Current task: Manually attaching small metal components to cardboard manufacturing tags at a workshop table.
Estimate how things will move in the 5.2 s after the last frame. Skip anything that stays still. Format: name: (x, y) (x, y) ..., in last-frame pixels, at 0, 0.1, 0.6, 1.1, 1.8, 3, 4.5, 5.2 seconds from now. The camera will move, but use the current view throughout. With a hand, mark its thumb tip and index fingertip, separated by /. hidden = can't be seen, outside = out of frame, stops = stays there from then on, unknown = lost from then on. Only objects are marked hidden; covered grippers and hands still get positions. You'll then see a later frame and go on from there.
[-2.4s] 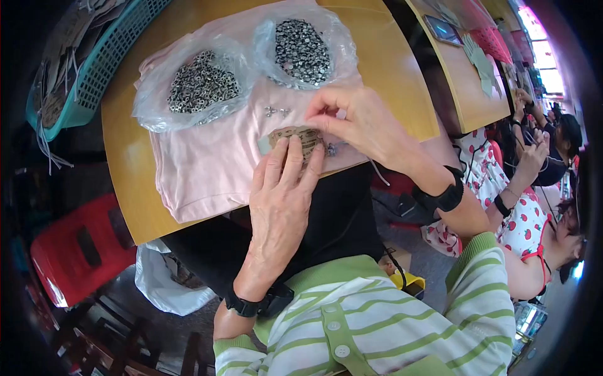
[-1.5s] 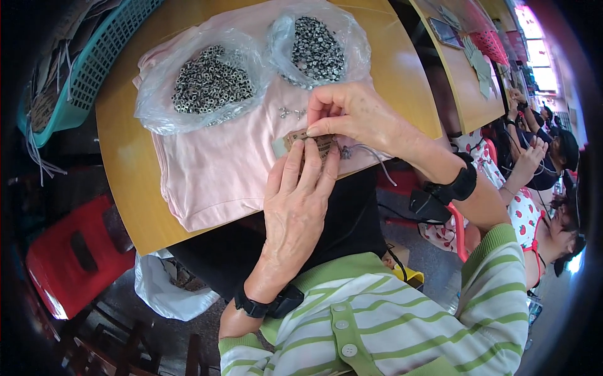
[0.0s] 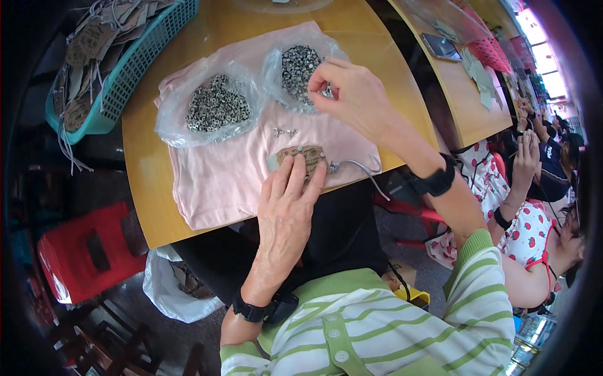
brown cardboard tag with string: (299, 158) (298, 158) (297, 159) (297, 158) (299, 158) (299, 162) (297, 172) (206, 284)
left hand: (303, 196)/(319, 163) (303, 196)/(319, 164) (302, 194)/(319, 163) (302, 194)/(319, 163) (304, 199)/(318, 163) (311, 199)/(321, 169) (307, 187)/(312, 154) (197, 282)/(199, 278)
right hand: (317, 94)/(320, 88) (322, 118)/(324, 111) (321, 133)/(323, 129) (328, 133)/(330, 127) (336, 134)/(337, 129) (287, 147)/(295, 145) (341, 179)/(342, 176) (308, 175)/(309, 180)

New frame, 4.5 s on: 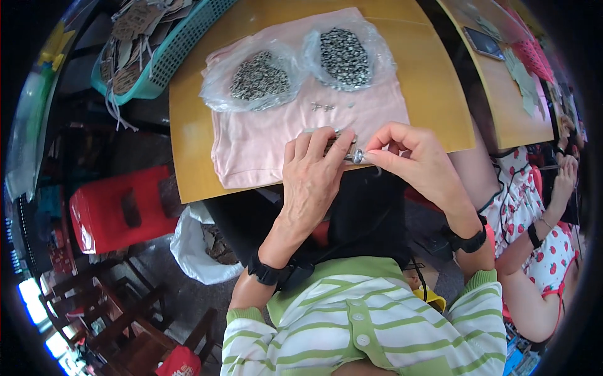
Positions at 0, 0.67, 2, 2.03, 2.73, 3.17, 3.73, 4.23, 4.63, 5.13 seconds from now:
brown cardboard tag with string: (332, 146) (232, 250) hidden hidden hidden hidden hidden hidden hidden hidden
brown cardboard tag with string: hidden hidden (132, 31) (130, 33) (327, 181) (328, 154) (314, 153) (321, 155) stops
left hand: (341, 162)/(348, 130) (224, 247)/(227, 244) (125, 18)/(117, 15) (122, 21)/(117, 15) (337, 192)/(328, 142) (344, 169)/(341, 145) (330, 156)/(328, 144) (337, 160)/(333, 148) (340, 164)/(338, 155) (339, 163)/(337, 153)
right hand: (372, 157)/(375, 155) (341, 149)/(342, 154) (363, 157)/(367, 159) (363, 159)/(367, 160) (357, 197)/(361, 187) (359, 162)/(359, 168) (352, 156)/(353, 160) (338, 111)/(340, 107) (347, 124)/(351, 123) (344, 128)/(345, 123)

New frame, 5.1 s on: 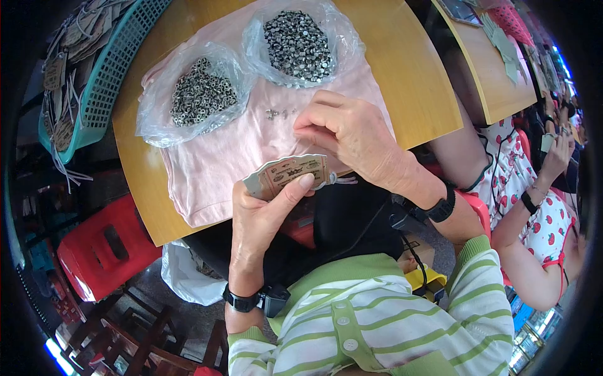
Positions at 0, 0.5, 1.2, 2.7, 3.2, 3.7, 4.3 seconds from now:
brown cardboard tag with string: (287, 175) (284, 176) (280, 174) (268, 163) stops
left hand: (309, 179)/(305, 165) (304, 180)/(301, 163) (300, 178)/(293, 159) (285, 166)/(279, 147) (287, 162)/(282, 146) stops
right hand: (307, 132)/(308, 126) (314, 129)/(314, 120) (313, 130)/(312, 123) (308, 146)/(300, 145) (309, 139)/(301, 143) stops

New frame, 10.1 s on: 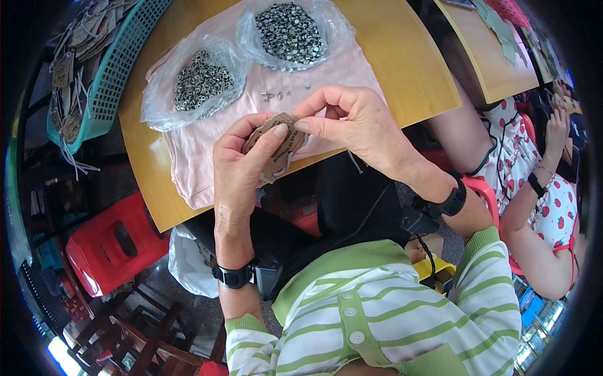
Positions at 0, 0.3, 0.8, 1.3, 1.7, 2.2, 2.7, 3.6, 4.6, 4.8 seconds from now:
brown cardboard tag with string: (275, 141) (273, 146) (279, 125) (273, 139) (284, 145) (298, 157) (291, 147) (286, 144) stops
left hand: (280, 128)/(277, 119) (276, 129)/(277, 123) (274, 140)/(263, 120) (280, 139)/(284, 127) (292, 146)/(290, 134) (306, 158)/(302, 143) (301, 147)/(297, 134) (293, 143)/(289, 131) stops
right hand: (304, 124)/(304, 122) (298, 126)/(296, 124) (323, 111)/(318, 106) (322, 145)/(319, 134) (303, 96)/(304, 90) (321, 109)/(318, 103) (310, 102)/(311, 99) (317, 99)/(318, 91) (308, 97)/(307, 92) (306, 103)/(306, 97)

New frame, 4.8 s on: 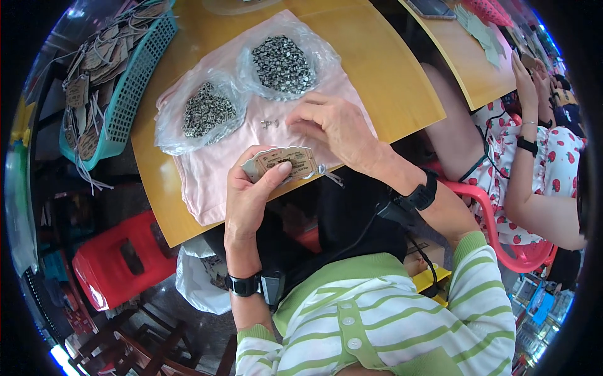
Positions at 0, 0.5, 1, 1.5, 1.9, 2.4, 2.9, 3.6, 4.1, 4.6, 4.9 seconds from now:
brown cardboard tag with string: (281, 164) (279, 162) (284, 165) (285, 163) (287, 160) (287, 161) (288, 162) (283, 158) (290, 169) stops
left hand: (285, 165)/(281, 153) (277, 158)/(277, 151) (281, 157)/(282, 158) (286, 156)/(285, 158) (288, 153)/(288, 154) (286, 152)/(287, 154) (288, 155)/(288, 147) (284, 153)/(284, 145) (290, 166)/(292, 155) stops
right hand: (298, 128)/(298, 122) (292, 131)/(289, 131) (290, 139)/(285, 145) (291, 138)/(294, 145) (296, 135)/(299, 145) (297, 140)/(292, 143) (294, 123)/(297, 122) (291, 116)/(291, 111) (286, 120)/(287, 115) (302, 125)/(303, 122) (299, 118)/(302, 115)

